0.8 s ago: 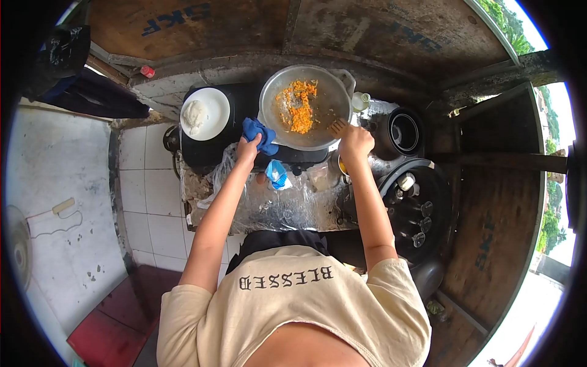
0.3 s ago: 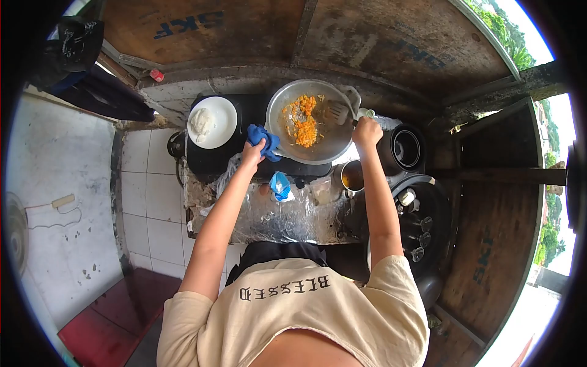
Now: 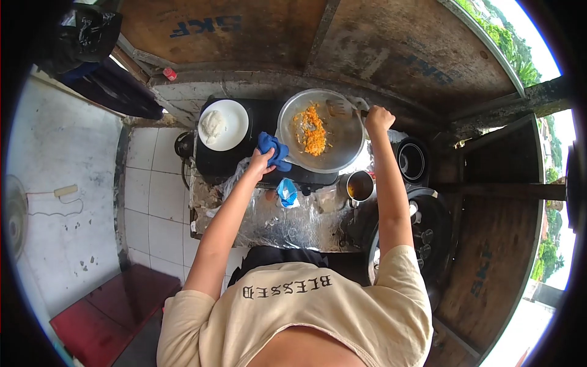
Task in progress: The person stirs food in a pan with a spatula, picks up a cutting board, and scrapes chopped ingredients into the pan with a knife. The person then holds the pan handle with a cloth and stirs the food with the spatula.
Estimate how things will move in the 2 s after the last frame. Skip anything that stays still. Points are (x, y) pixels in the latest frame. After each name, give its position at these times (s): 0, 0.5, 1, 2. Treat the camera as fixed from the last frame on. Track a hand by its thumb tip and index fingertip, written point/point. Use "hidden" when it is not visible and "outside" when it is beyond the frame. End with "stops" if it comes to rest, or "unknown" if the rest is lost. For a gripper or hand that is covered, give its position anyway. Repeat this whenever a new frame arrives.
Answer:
slotted spatula: (350, 110) (326, 101) (352, 159) (333, 156)
right hand: (371, 113)/(369, 113) (351, 99)/(344, 100) (361, 167)/(358, 157) (340, 168)/(338, 154)

